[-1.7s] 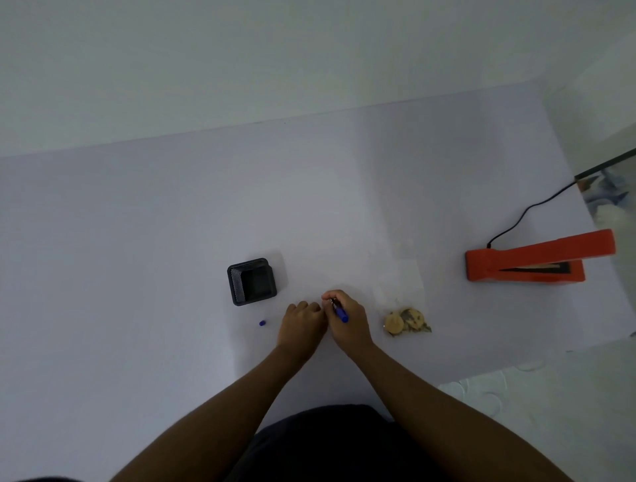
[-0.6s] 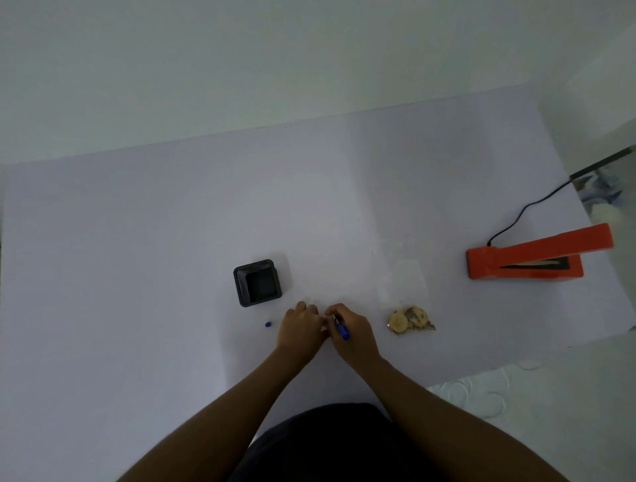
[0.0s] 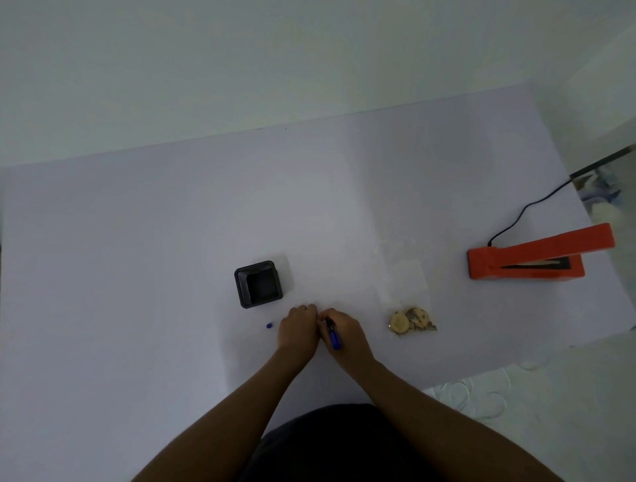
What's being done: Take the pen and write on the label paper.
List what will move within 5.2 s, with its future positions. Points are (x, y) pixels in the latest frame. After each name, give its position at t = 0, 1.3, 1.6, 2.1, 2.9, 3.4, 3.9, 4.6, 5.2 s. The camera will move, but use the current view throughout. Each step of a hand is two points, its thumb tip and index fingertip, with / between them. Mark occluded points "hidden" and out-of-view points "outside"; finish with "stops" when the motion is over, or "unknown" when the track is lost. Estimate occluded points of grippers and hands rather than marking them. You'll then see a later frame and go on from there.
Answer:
blue marker pen: (333, 334) (337, 324) (336, 326) (339, 323) (344, 322) (349, 317) (344, 318) (345, 319) (342, 323)
right hand: (319, 322)/(317, 324) (326, 323)/(328, 334) (325, 325)/(327, 336) (330, 321)/(332, 334) (331, 318)/(333, 331) (334, 313)/(339, 331) (327, 316)/(329, 331) stops

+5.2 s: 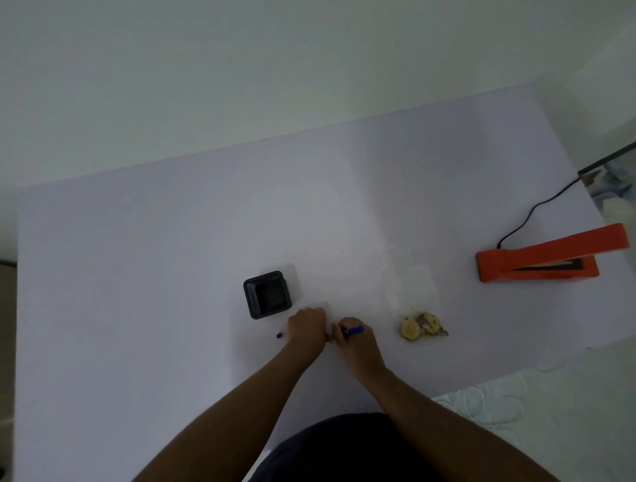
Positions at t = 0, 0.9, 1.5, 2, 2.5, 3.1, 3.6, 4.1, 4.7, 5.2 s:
blue marker pen: (352, 331) (352, 334) (355, 333) (348, 337) (352, 336) (360, 330) (353, 321) (324, 291) (303, 279) (307, 264)
small blue pen cap: (279, 335) (279, 335) (279, 335) (279, 335) (279, 335) hidden hidden (239, 292) (219, 286) (224, 277)
left hand: (324, 335)/(315, 325) (327, 335)/(315, 325) (323, 335)/(316, 325) (319, 332)/(315, 326) (322, 335)/(317, 325) (321, 330)/(313, 323) (276, 333)/(278, 338) (219, 301)/(235, 289) (189, 299)/(212, 277) (194, 278)/(232, 275)
right hand: (340, 328)/(342, 340) (340, 328)/(344, 340) (341, 327)/(344, 339) (334, 332)/(336, 345) (338, 332)/(342, 345) (336, 319)/(335, 338) (338, 310)/(328, 320) (312, 257)/(269, 269) (271, 244)/(237, 273) (262, 240)/(251, 272)

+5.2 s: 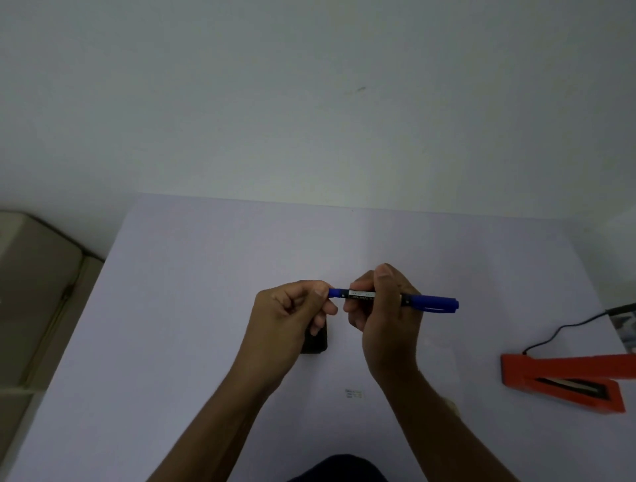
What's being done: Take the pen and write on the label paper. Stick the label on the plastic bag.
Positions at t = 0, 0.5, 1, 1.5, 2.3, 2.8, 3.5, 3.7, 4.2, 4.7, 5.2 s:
blue marker pen: (397, 299) (300, 312) (304, 336) (301, 259) (300, 244) stops
small blue pen cap: (335, 292) (274, 305) (286, 270) (295, 245) (293, 232) stops
black mesh pen holder: (315, 338) (315, 338) (308, 332) (305, 264) (303, 252) stops
small white label sticker: (355, 394) (355, 394) (355, 394) (355, 394) (364, 397) (370, 399) (370, 400) (370, 399) (369, 400) (366, 397) (364, 394)
left hand: (320, 286)/(336, 293) (264, 294)/(266, 307) (291, 319)/(286, 332) (296, 264)/(298, 262) (371, 392)/(364, 389) (364, 396)/(358, 392) (364, 396)/(358, 393) (362, 394)/(359, 394) (359, 396)/(359, 396) (358, 392)/(356, 398) (357, 390)/(356, 394)
right hand: (376, 273)/(354, 294) (356, 288)/(332, 303) (323, 340)/(324, 341) (318, 277)/(313, 280) (383, 386)/(374, 373) (378, 410)/(374, 395) (376, 417)/(374, 398) (378, 419)/(376, 399) (378, 418)/(377, 398) (373, 414)/(371, 395) (368, 410)/(368, 392)

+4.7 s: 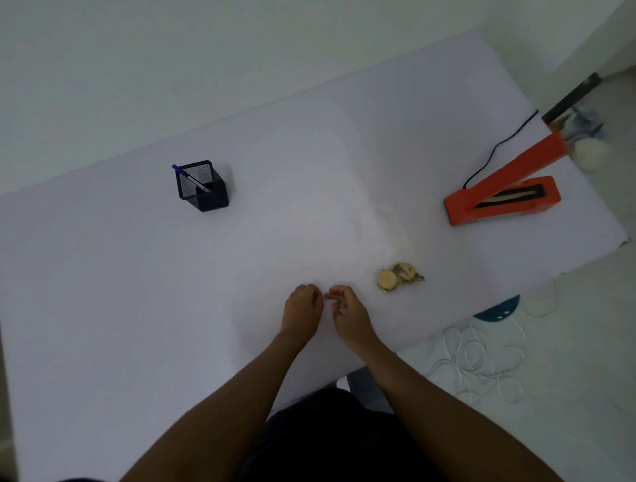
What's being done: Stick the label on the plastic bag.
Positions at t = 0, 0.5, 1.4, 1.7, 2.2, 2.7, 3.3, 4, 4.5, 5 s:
small white label sticker: (325, 296) (322, 295) (320, 295) (318, 293) (297, 284) (339, 259) (390, 247) stops
left hand: (317, 295)/(317, 302) (315, 295)/(315, 298) (319, 298)/(316, 295) (317, 294)/(313, 291) (288, 292)/(293, 285) (323, 273)/(332, 261) (383, 250)/(383, 253) (378, 251)/(382, 258) stops
right hand: (337, 307)/(330, 292) (332, 306)/(327, 292) (328, 300)/(326, 289) (325, 299)/(321, 289) (317, 303)/(312, 292) (343, 262)/(339, 263) (395, 250)/(393, 256) (393, 247)/(402, 255) stops

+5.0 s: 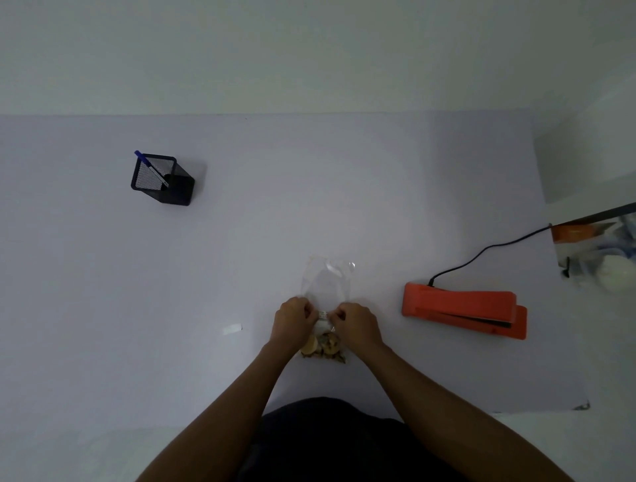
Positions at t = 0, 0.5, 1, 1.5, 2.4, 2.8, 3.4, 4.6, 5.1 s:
left hand: (312, 311)/(311, 320) (313, 312)/(312, 320) (315, 307)/(307, 314) (325, 307)/(298, 305) (321, 308)/(300, 305) (321, 308)/(299, 305) (329, 312)/(299, 307) (320, 316)/(297, 308) (291, 309)/(281, 325)
right hand: (330, 312)/(336, 324) (332, 312)/(338, 325) (326, 315)/(341, 324) (330, 311)/(343, 325) (327, 309)/(345, 324) (328, 309)/(344, 322) (333, 311)/(350, 319) (332, 313)/(343, 318) (354, 342)/(352, 352)

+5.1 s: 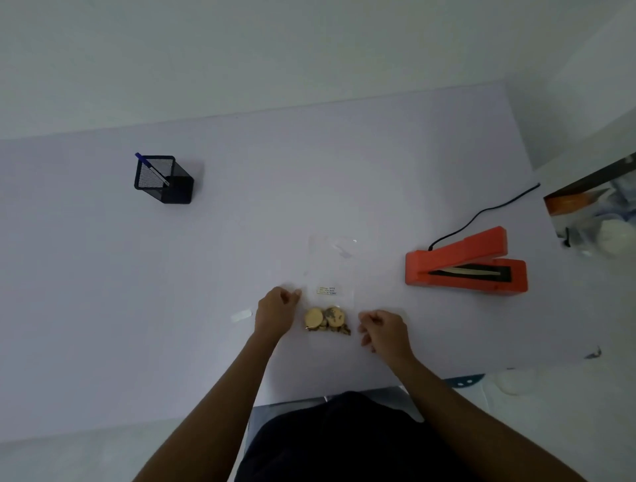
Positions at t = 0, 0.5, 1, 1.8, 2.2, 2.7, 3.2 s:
small white label sticker: (327, 290) (308, 243) (293, 198) stops
clear plastic bag of dried slices: (328, 302) (311, 252) (295, 203) (290, 210) stops
orange heat sealer: (465, 265) (465, 265) (465, 265) (465, 265) (465, 265) (472, 254) (441, 162)
left hand: (298, 289)/(290, 306) (307, 266)/(292, 269) (296, 225)/(281, 224) (329, 248)/(321, 241) (411, 259)/(408, 260) (455, 240)/(426, 247) (421, 145)/(395, 164)
right hand: (362, 315)/(361, 325) (338, 268)/(336, 265) (320, 224)/(318, 217) (350, 261)/(349, 251) (465, 300)/(465, 290) (501, 289)/(511, 269) (474, 199)/(477, 180)

